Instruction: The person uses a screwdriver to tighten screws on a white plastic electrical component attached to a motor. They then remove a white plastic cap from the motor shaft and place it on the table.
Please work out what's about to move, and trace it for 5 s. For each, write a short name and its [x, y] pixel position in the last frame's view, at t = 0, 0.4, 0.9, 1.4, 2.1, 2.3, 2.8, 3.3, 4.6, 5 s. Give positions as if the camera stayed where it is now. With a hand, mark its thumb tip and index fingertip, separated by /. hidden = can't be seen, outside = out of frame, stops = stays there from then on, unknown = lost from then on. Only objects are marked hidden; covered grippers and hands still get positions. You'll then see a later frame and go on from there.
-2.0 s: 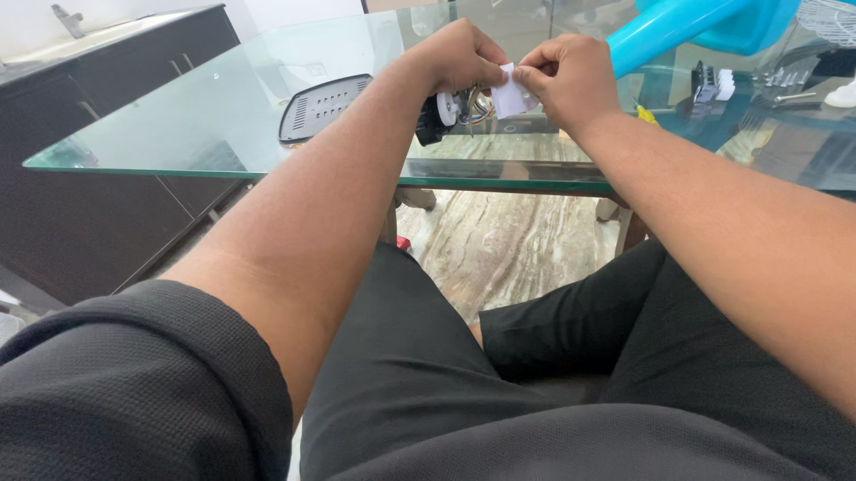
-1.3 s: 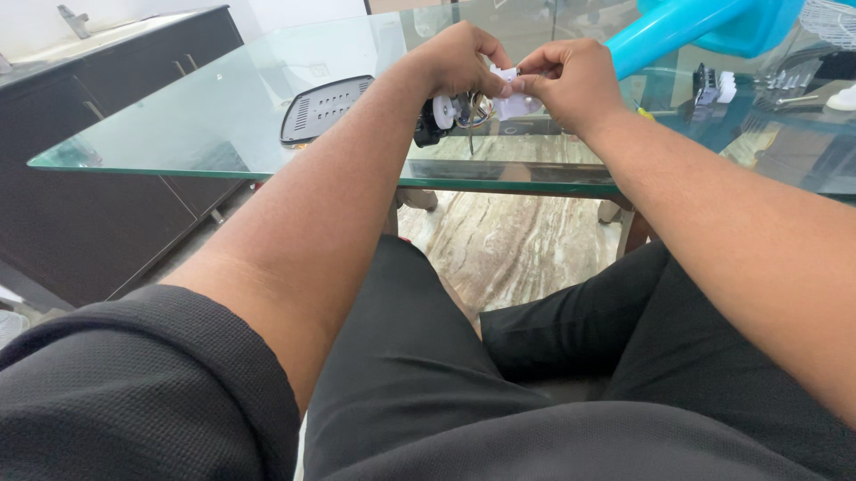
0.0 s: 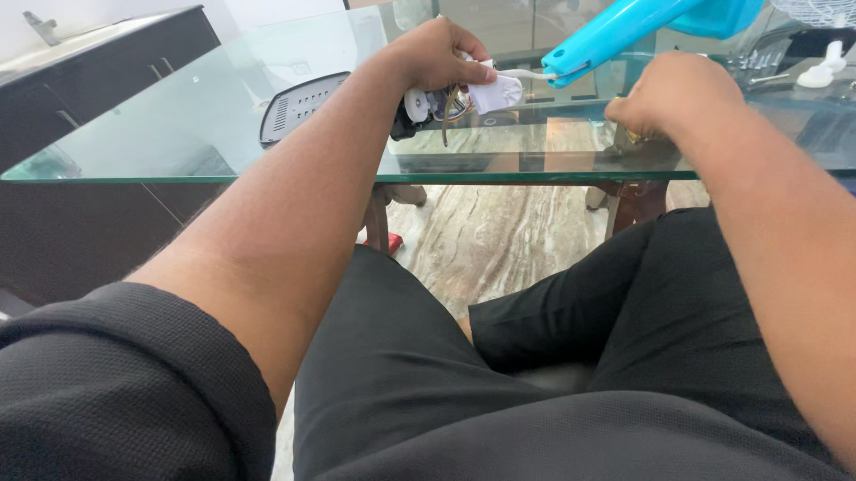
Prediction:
yellow-handled screwdriver: [634, 135] [552, 63] [515, 79] [507, 88] [516, 84] [536, 63] [529, 71] [509, 88] [499, 98] [501, 95]
left hand: [490, 81]/[480, 62] [487, 70]/[484, 67] [485, 60]/[484, 63] [488, 59]/[475, 69] [487, 58]/[479, 60] [484, 75]/[486, 67] [476, 97]/[470, 70] [474, 90]/[475, 70] [470, 93]/[466, 81] [468, 83]/[467, 71]
right hand: [614, 114]/[635, 109] [537, 64]/[554, 55] [503, 85]/[521, 77] [490, 93]/[512, 77] [504, 89]/[523, 75] [515, 61]/[524, 51] [519, 66]/[524, 60] [492, 95]/[515, 85] [482, 103]/[506, 89] [489, 103]/[502, 81]

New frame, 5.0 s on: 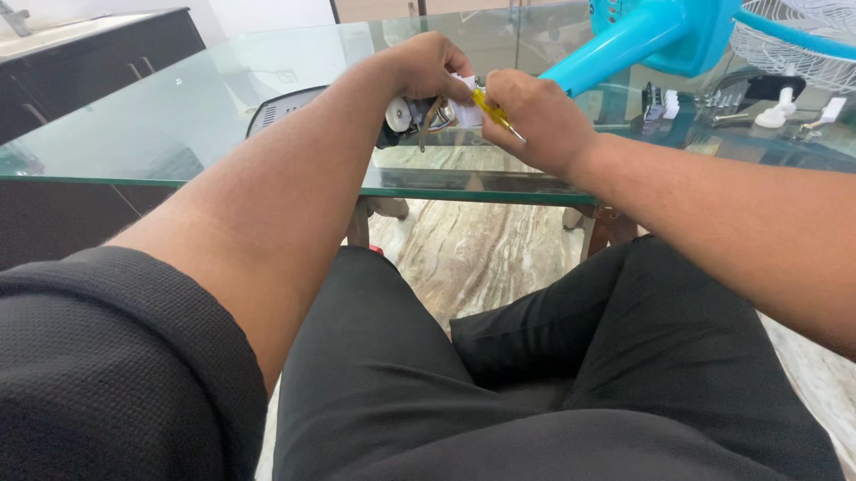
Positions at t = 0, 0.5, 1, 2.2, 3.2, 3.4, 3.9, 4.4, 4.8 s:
yellow-handled screwdriver: [496, 115] [495, 124] [498, 136] [499, 138] [500, 139] [498, 136] [492, 121] [487, 109] [485, 108]
right hand: [484, 123]/[496, 103] [484, 132]/[491, 108] [487, 138]/[482, 112] [485, 138]/[485, 115] [486, 135]/[486, 117] [486, 134]/[486, 118] [488, 132]/[483, 117] [486, 140]/[479, 117] [488, 140]/[478, 119]

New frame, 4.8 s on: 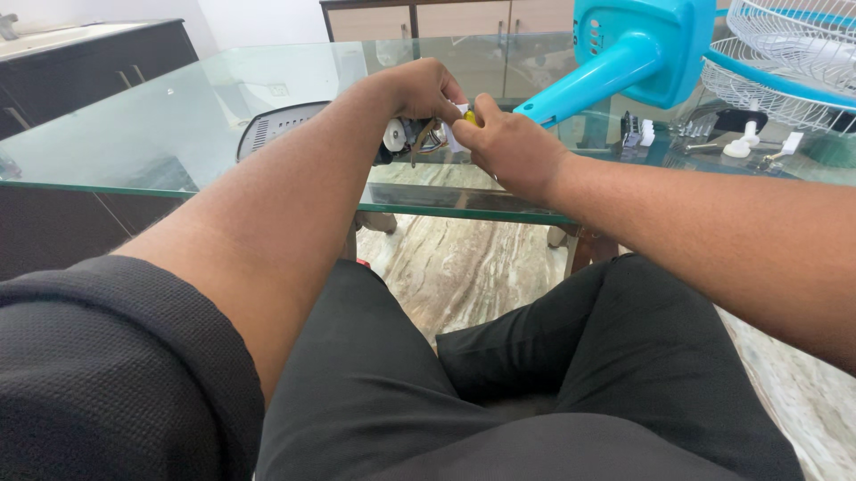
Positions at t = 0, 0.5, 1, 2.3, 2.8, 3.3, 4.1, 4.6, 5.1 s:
yellow-handled screwdriver: [475, 126] [514, 121] [524, 106] [505, 128] [505, 124] [512, 125] [499, 124] [503, 125] [507, 121]
right hand: [478, 157]/[468, 136] [501, 124]/[504, 105] [513, 96]/[512, 108] [502, 124]/[507, 134] [502, 123]/[509, 131] [497, 126]/[508, 124] [500, 118]/[501, 137] [495, 133]/[506, 124] [495, 121]/[500, 118]

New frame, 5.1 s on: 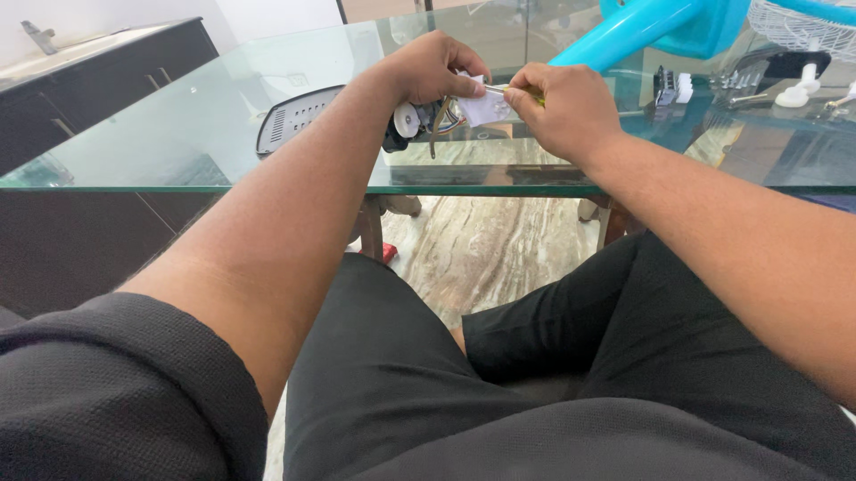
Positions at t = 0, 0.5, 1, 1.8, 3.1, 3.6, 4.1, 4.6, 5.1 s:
yellow-handled screwdriver: [520, 92] [510, 90] [511, 91] [510, 97] [500, 92] hidden hidden hidden [506, 91]
right hand: [507, 93]/[513, 90] [507, 89]/[516, 95] [509, 91]/[516, 98] [512, 100]/[509, 102] [473, 97]/[515, 97] [479, 95]/[510, 103] [478, 94]/[512, 108] [471, 105]/[493, 109] [478, 89]/[501, 101]

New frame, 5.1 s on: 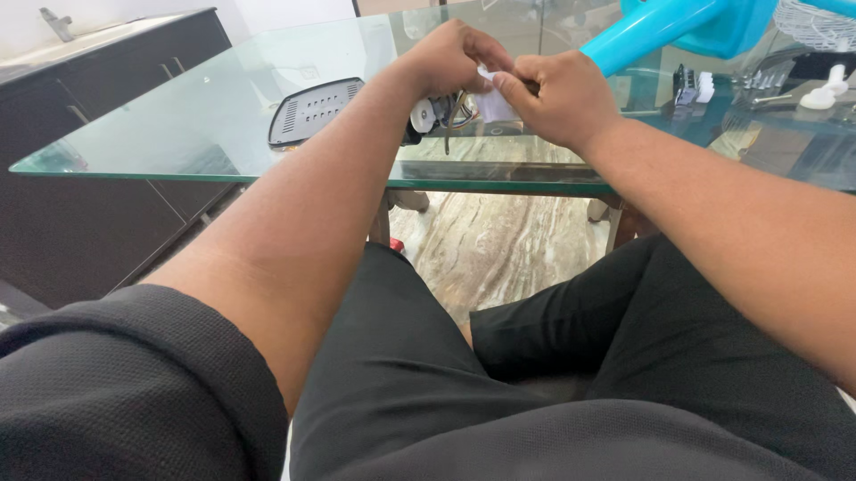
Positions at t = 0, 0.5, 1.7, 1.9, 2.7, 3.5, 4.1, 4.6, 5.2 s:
yellow-handled screwdriver: [528, 83] hidden [544, 78] [543, 77] [528, 72] hidden hidden [545, 69] [537, 71]
left hand: [486, 90]/[509, 69] [494, 83]/[504, 72] [501, 72]/[502, 70] [504, 70]/[505, 71] [498, 77]/[508, 74] [493, 78]/[508, 60] [498, 88]/[505, 81] [501, 84]/[506, 67] [484, 84]/[488, 78]
right hand: [499, 80]/[522, 94] [515, 69]/[515, 81] [514, 80]/[519, 79] [517, 75]/[518, 78] [521, 72]/[515, 91] [515, 94]/[519, 108] [521, 80]/[522, 93] [519, 75]/[525, 76] [515, 70]/[522, 70]

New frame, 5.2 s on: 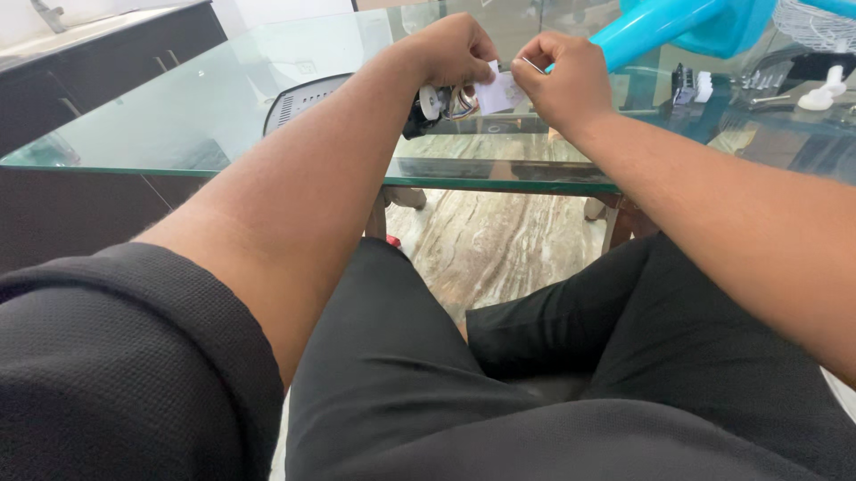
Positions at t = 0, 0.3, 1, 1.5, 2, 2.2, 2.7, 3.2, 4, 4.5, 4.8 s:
yellow-handled screwdriver: [538, 68] [529, 52] [524, 53] [520, 72] [522, 71] [524, 72] [527, 62] [527, 65] [523, 69] [555, 42] [542, 67]
left hand: [485, 81]/[488, 75] [487, 75]/[487, 75] [489, 71]/[496, 60] [485, 76]/[484, 68] [488, 76]/[487, 70] [489, 76]/[486, 71] [487, 77]/[487, 70] [489, 78]/[490, 66] [489, 80]/[505, 63] stops
right hand: [516, 67]/[523, 67] [514, 57]/[521, 57] [510, 54]/[520, 56] [512, 77]/[525, 79] [510, 76]/[525, 80] [510, 76]/[526, 80] [512, 71]/[526, 74] [507, 68]/[523, 70] [507, 74]/[521, 69] [554, 45]/[548, 58] [536, 63]/[552, 66]

